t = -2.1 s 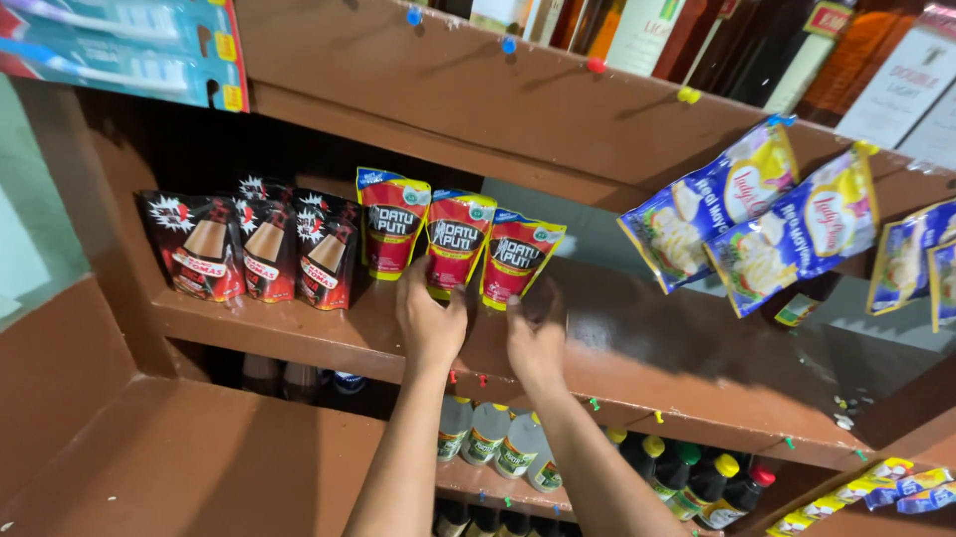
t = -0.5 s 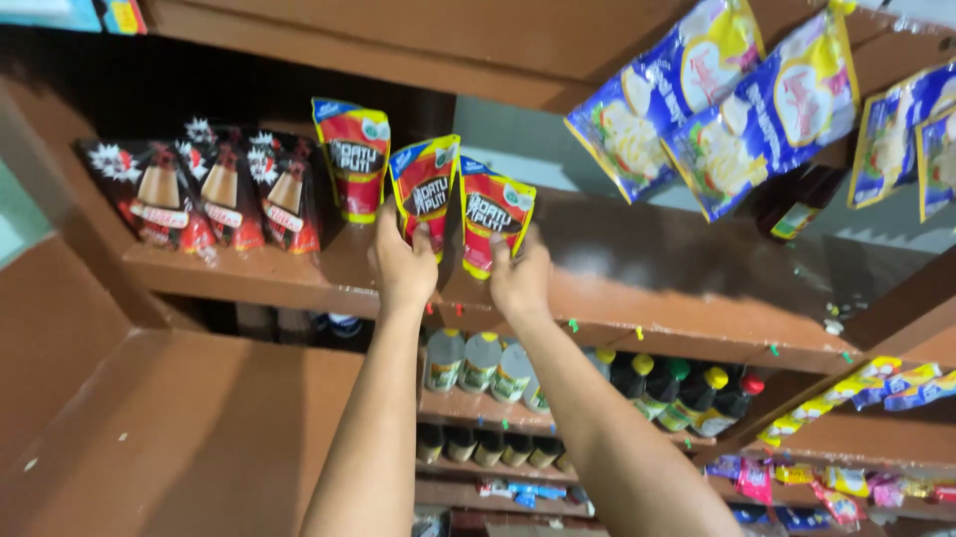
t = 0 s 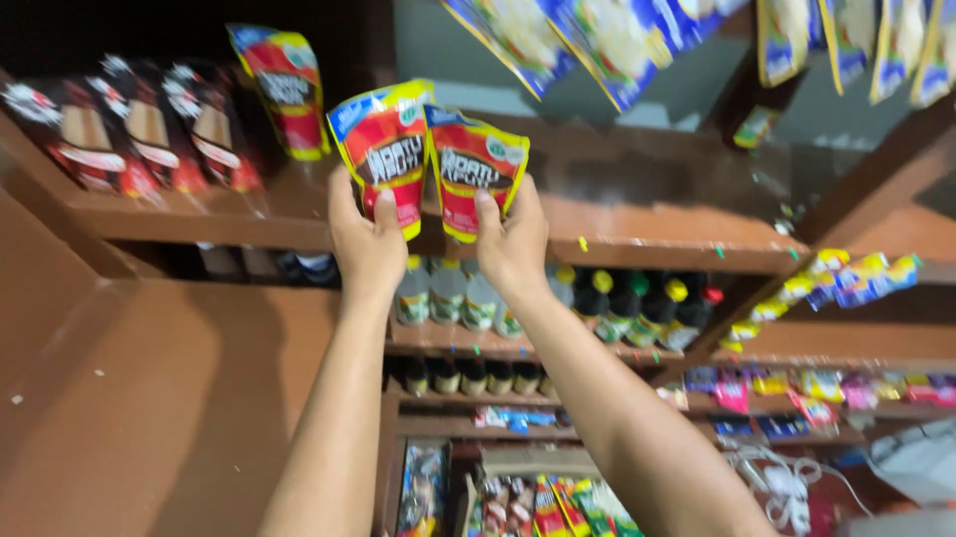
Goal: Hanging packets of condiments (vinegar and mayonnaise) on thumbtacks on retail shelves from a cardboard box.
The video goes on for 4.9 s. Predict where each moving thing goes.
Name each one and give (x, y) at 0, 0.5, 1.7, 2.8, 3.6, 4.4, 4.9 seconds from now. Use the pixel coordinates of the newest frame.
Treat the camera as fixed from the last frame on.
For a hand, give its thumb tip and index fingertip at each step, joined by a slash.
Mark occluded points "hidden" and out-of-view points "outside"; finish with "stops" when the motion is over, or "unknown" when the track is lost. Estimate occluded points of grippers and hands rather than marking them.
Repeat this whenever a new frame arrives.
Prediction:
red Datu Puti pouch: (388, 158) (553, 224) (567, 505) outside (563, 533) hidden hidden
red Datu Puti pouch: (472, 173) (655, 250) (636, 496) outside (588, 536) hidden hidden
left hand: (385, 196)/(361, 160) (541, 253)/(529, 218) (567, 519)/(557, 497) outside outside/(544, 514) (548, 457)/(526, 431) (528, 398)/(501, 365)
right hand: (481, 192)/(489, 178) (650, 269)/(664, 245) (638, 505)/(634, 497) outside outside (577, 446)/(579, 424) (574, 390)/(579, 353)

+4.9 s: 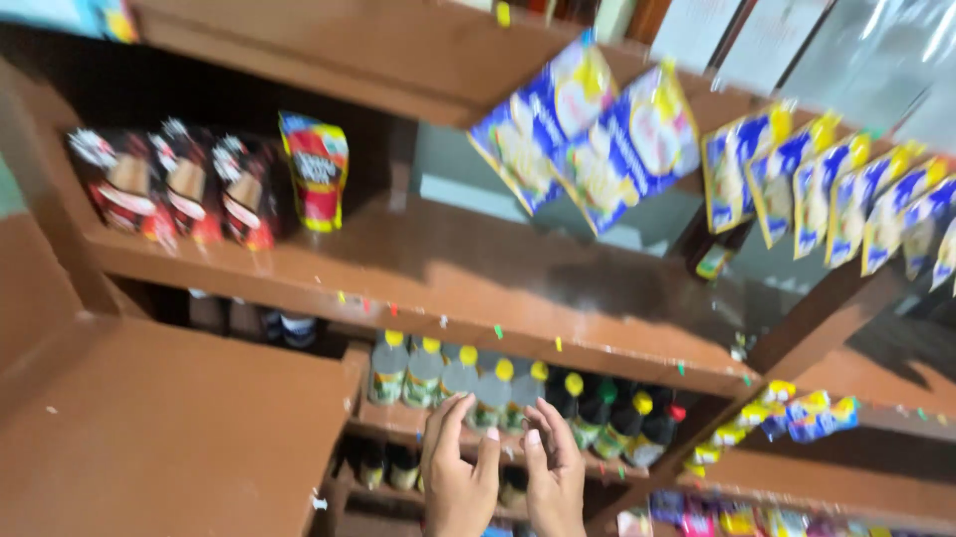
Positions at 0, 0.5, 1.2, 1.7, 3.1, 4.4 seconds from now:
red Datu Puti pouch: (317, 172) (317, 172) (317, 172) (281, 187) (353, 225) (453, 253)
black Mang Tomas pouch: (245, 194) (245, 194) (210, 200) (196, 213) (280, 218) (341, 211)
left hand: (489, 430)/(470, 398) (350, 289)/(325, 255) (218, 233)/(168, 205) (226, 250)/(145, 214) (284, 236)/(229, 206) (357, 237)/(318, 203)
right hand: (532, 437)/(542, 405) (428, 316)/(440, 281) (304, 254)/(347, 220) (271, 203)/(294, 189) (340, 239)/(355, 227) (438, 274)/(454, 251)

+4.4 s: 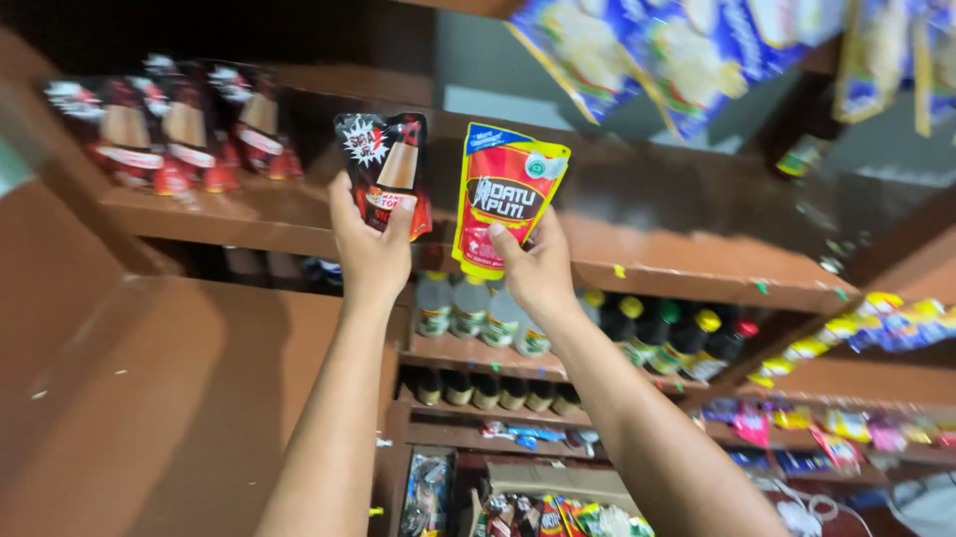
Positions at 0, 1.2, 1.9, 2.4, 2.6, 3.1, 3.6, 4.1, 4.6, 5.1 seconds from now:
red Datu Puti pouch: (503, 201) (656, 534) outside outside outside outside stops
black Mang Tomas pouch: (385, 172) (560, 484) outside outside outside outside stops
left hand: (407, 200)/(363, 169) (615, 473)/(591, 451) outside outside outside outside/(576, 526) (570, 500)/(559, 488) (484, 350)/(464, 332) (226, 278)/(177, 254) (229, 281)/(150, 249)
right hand: (493, 228)/(507, 201) (686, 503)/(684, 487) outside outside outside outside (639, 492)/(634, 474) (551, 363)/(545, 344) (325, 294)/(337, 259) (285, 262)/(320, 223)

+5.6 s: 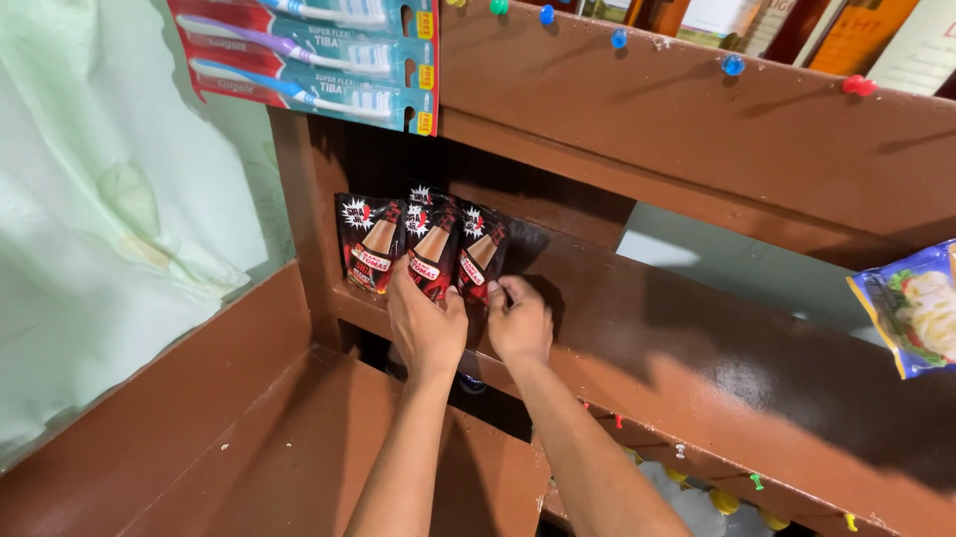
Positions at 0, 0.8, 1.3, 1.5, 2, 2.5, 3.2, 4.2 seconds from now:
black Mang Tomas pouch: (430, 251) (471, 258) (506, 280) (537, 286) (709, 411) outside outside outside
black Mang Tomas pouch: (480, 254) (526, 266) (570, 283) (619, 294) (899, 486) outside outside outside
left hand: (450, 289)/(400, 255) (480, 282)/(436, 266) (507, 296)/(470, 276) (530, 307)/(487, 273) (656, 389)/(600, 342) outside/(788, 472) outside outside
right hand: (492, 284)/(502, 281) (510, 281)/(521, 281) (538, 290)/(540, 275) (576, 299)/(576, 283) (727, 401)/(723, 374) outside/(904, 528) outside outside

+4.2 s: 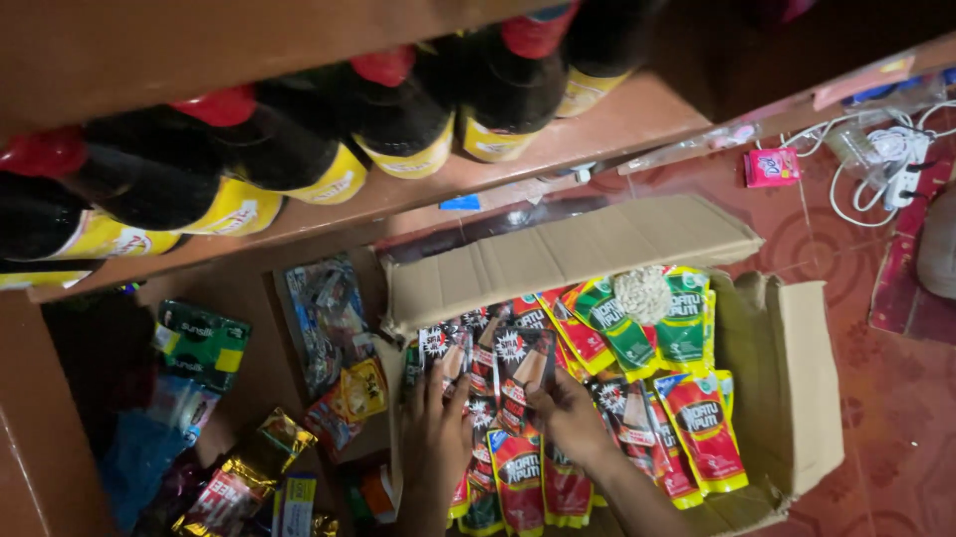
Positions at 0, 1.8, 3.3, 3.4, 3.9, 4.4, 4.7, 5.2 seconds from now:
left hand: (462, 412)/(456, 367) (379, 512)/(346, 464) unknown
right hand: (528, 384)/(527, 389) (528, 395)/(520, 351) unknown

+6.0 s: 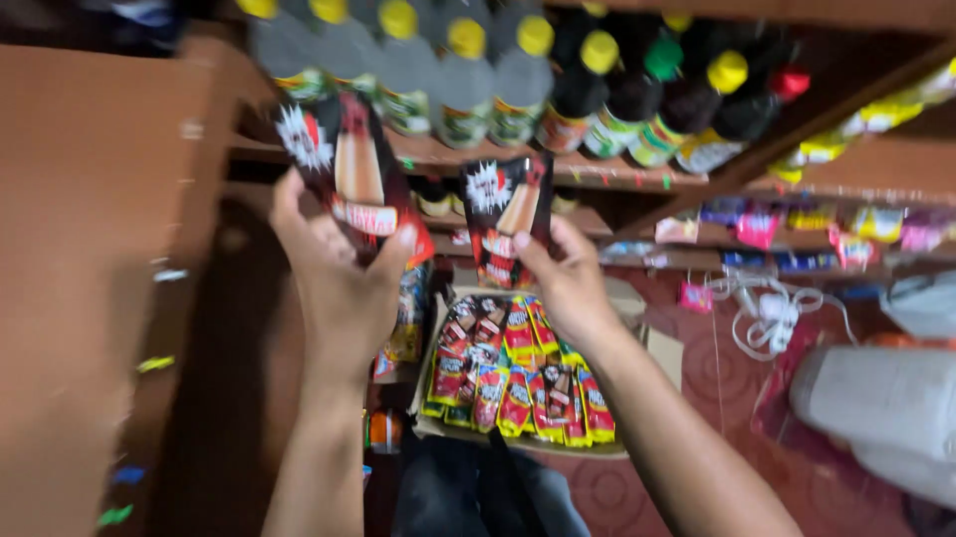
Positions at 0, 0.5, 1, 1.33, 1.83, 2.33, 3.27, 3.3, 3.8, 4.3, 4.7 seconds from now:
black Mang Tomas pouch: (353, 176) (459, 306) (448, 315) (446, 315) (448, 311) (450, 311) hidden hidden hidden hidden hidden
black Mang Tomas pouch: (508, 218) (559, 290) (525, 310) (513, 293) (496, 269) (501, 260) (495, 285) (495, 285) hidden hidden hidden
left hand: (406, 234)/(312, 172) (471, 337)/(436, 294) (453, 339)/(430, 308) (450, 339)/(428, 310) (456, 340)/(455, 313) (449, 342)/(456, 315) unknown
right hand: (516, 240)/(510, 224) (539, 341)/(536, 337) (519, 365)/(516, 365) (509, 353)/(506, 353) (484, 328)/(484, 333) (483, 325)/(492, 329) unknown

